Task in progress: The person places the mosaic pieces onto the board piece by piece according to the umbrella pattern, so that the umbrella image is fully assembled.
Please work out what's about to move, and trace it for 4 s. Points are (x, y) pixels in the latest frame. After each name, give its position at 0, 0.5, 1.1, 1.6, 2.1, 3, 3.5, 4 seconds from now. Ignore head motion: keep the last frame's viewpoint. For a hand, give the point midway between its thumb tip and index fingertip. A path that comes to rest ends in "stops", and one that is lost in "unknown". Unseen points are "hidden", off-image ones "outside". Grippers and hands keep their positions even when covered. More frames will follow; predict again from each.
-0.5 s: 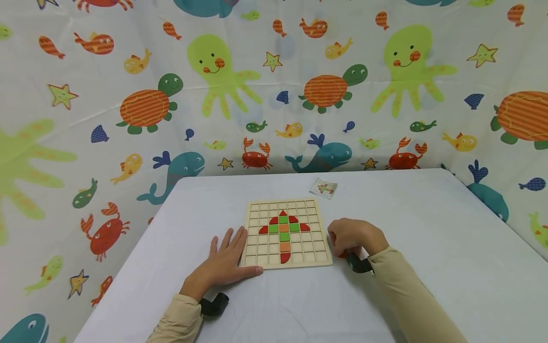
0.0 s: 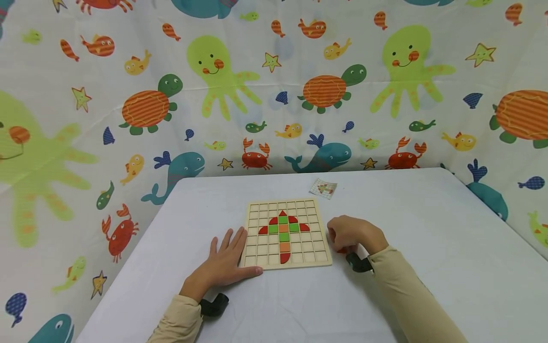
red quarter-circle mosaic piece: (342, 251) (341, 245) hidden hidden (332, 229) (332, 226) (334, 226) (336, 224)
right hand: (332, 248) (328, 243) (325, 237) (326, 232) stops

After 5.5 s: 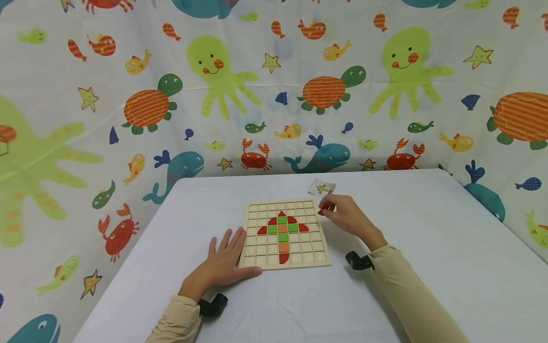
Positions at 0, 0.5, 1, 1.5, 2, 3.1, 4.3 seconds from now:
red quarter-circle mosaic piece: (322, 212) (314, 212) (307, 215) (299, 223) (284, 236) (275, 255) (272, 257)
right hand: (318, 211) (310, 211) (300, 214) (292, 221) (277, 236) (266, 255) (266, 261)

